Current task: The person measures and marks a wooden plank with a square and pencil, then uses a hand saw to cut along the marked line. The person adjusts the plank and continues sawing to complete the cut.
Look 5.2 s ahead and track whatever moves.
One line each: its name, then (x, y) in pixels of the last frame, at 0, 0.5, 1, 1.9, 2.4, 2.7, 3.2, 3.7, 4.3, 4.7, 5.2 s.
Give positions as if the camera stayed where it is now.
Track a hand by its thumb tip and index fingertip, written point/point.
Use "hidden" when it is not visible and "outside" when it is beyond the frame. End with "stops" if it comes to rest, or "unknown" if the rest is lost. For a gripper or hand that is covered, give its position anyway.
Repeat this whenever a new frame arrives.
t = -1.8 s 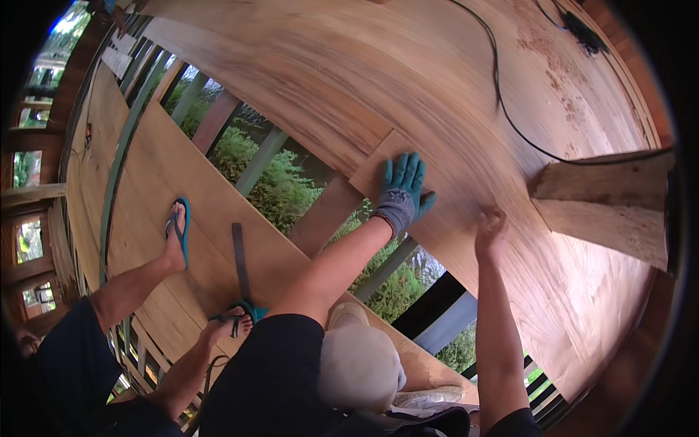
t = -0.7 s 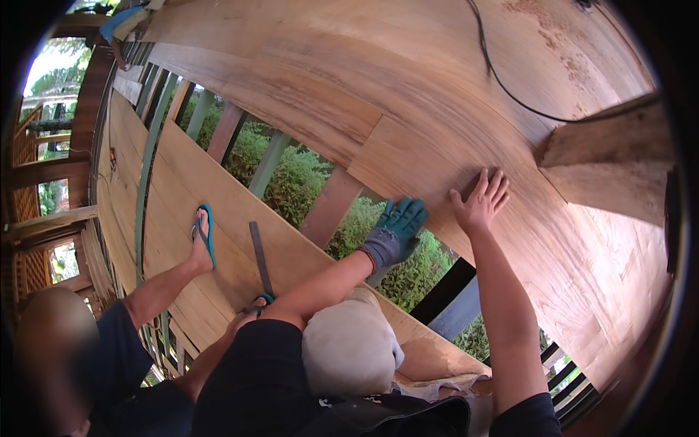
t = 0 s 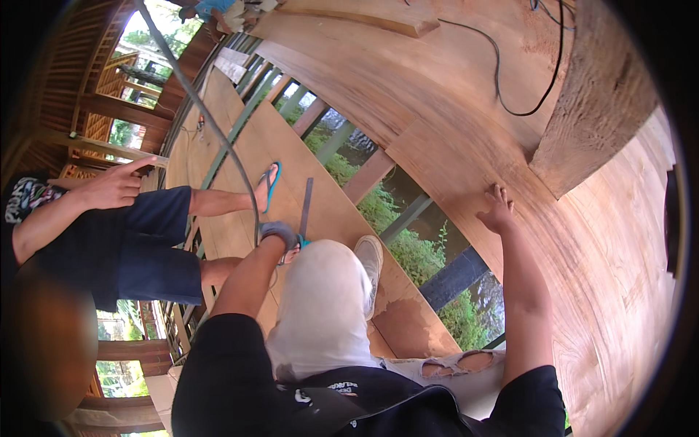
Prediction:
steel try square with teal handle: (306, 213) (306, 213) (306, 213) (321, 174) (401, 167) (413, 157) (420, 147) stops
left hand: (294, 236)/(286, 231) (309, 266)/(310, 259) (317, 231)/(310, 226) (326, 173)/(329, 174) (388, 153)/(389, 161) (392, 170)/(395, 177) (401, 165)/(399, 174) (397, 168)/(393, 181) (397, 164)/(395, 183) stops
right hand: (477, 216)/(487, 194) (475, 234)/(484, 210) (493, 244)/(497, 218) (403, 206)/(414, 198) (393, 200)/(394, 201) (404, 187)/(406, 189) (409, 194)/(411, 156) (412, 196)/(406, 169) (413, 198)/(406, 171) (413, 199)/(406, 171) (406, 194)/(399, 160)

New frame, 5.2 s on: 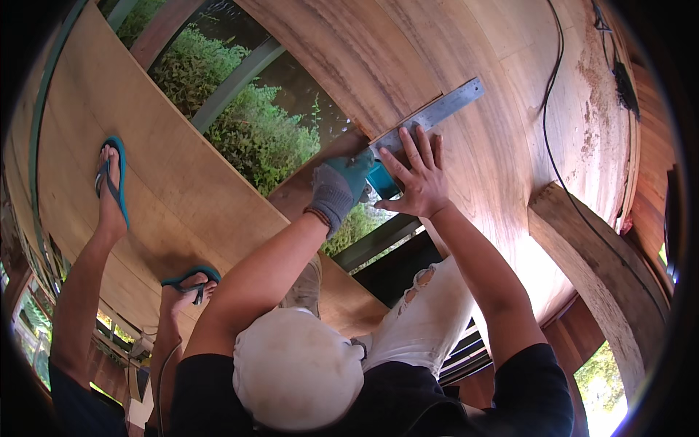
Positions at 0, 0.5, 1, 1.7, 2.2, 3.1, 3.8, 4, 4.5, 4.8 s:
steel try square with teal handle: (418, 122) (417, 119) (418, 119) (419, 120) (416, 123) (417, 121) (412, 126) (410, 125) (393, 125) (402, 125)
left hand: (369, 152)/(365, 179) (365, 153)/(361, 173) (366, 152)/(363, 171) (373, 158)/(364, 176) (374, 160)/(360, 181) (369, 161)/(362, 169) (368, 164)/(362, 177) (362, 165)/(357, 180) (350, 157)/(334, 150) (368, 159)/(361, 160)
right hand: (381, 205)/(380, 149) (378, 205)/(377, 150) (379, 203)/(378, 149) (380, 200)/(378, 150) (380, 198)/(383, 143) (379, 178)/(404, 130) (427, 129)/(445, 100) (425, 128)/(442, 100) (415, 125)/(432, 97) (424, 120)/(451, 91)

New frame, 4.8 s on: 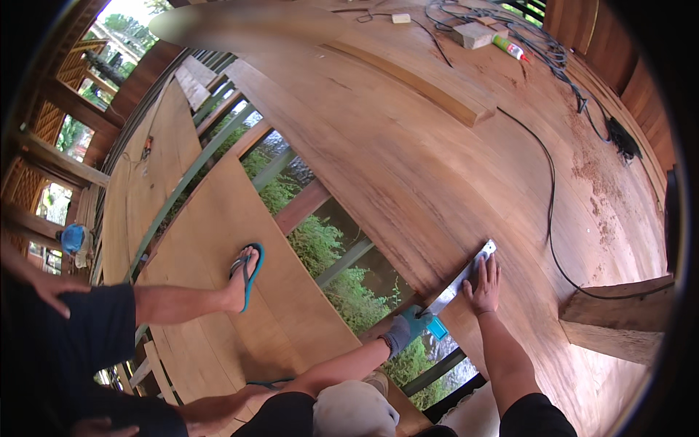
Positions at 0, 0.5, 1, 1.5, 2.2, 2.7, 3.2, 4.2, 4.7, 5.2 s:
steel try square with teal handle: (453, 288) (420, 317) (490, 390) outside (504, 433) (558, 356) (493, 194) (463, 299) (450, 297) (449, 294)
left hand: (431, 315)/(427, 317) (394, 334)/(394, 336) (458, 397)/(455, 390) outside outside (539, 370)/(548, 356) (463, 190)/(461, 191) (428, 324)/(431, 328) (427, 321)/(434, 324) (429, 317)/(435, 320)
right hand: (468, 282)/(483, 257) (470, 318)/(485, 294) (506, 339)/(526, 328) (502, 340)/(523, 327) (504, 348)/(525, 335) (531, 355)/(537, 340) (485, 323)/(474, 311) (483, 291)/(471, 279) (478, 280)/(469, 268) (482, 272)/(475, 261)

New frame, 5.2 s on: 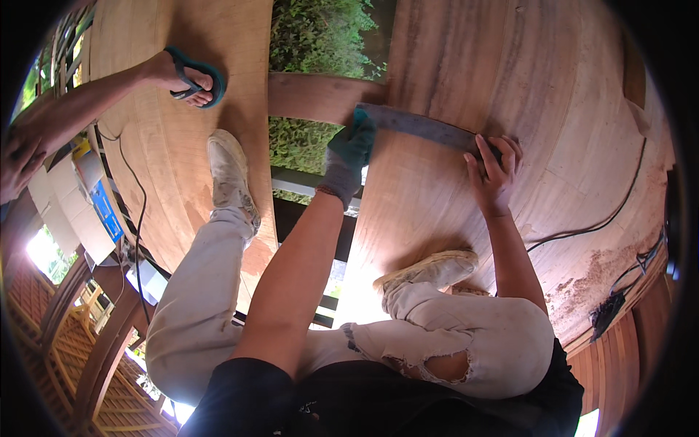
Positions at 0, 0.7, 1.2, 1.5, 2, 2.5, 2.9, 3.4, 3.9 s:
left hand: (369, 121)/(372, 130) (364, 130)/(364, 129) (358, 127)/(360, 131) (357, 126)/(359, 129) (365, 127)/(366, 130) (361, 123)/(365, 127) (397, 149)/(374, 117) (425, 182)/(425, 137) (363, 127)/(350, 125)

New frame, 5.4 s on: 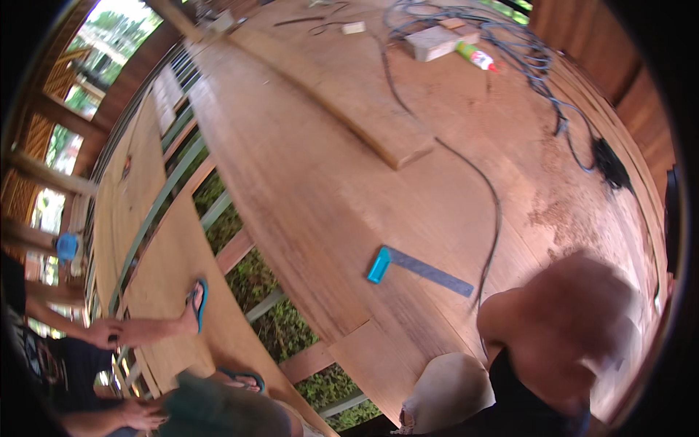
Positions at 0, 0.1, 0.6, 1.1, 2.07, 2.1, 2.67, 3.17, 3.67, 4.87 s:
left hand: (240, 420)/(235, 391) (315, 351)/(318, 333) outside (379, 341)/(373, 330) outside/(258, 2) outside (237, 28)/(240, 33) outside/(231, 1) outside outside
right hand: (522, 344)/(525, 346) (455, 296)/(457, 287) (452, 382)/(459, 375) (499, 372)/(498, 374) (465, 63)/(477, 71) (459, 58)/(471, 65) outside outside outside (242, 26)/(246, 28)

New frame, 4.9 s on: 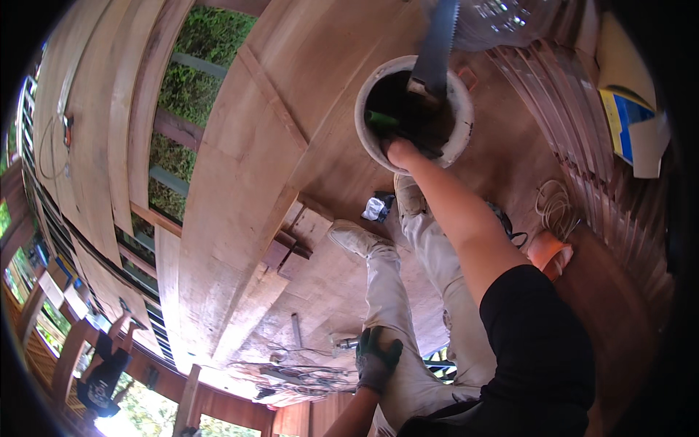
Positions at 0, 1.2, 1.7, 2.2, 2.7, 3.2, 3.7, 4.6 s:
hand saw: (435, 52) (442, 58) (449, 57) (465, 101) (324, 347) (254, 430) (222, 398) (187, 396)
left hand: (399, 343)/(380, 329) (422, 312)/(411, 305) (428, 304)/(416, 297) (427, 286)/(418, 281) (388, 370)/(391, 353) (333, 406)/(336, 399) (292, 405)/(295, 399) (252, 402)/(253, 400)
right hand: (381, 144)/(384, 144) (433, 91)/(427, 81) (428, 51)/(432, 50) (462, 91)/(465, 84) (421, 168)/(417, 149) (246, 379)/(240, 370) (215, 357)/(213, 351) (185, 371)/(183, 367)

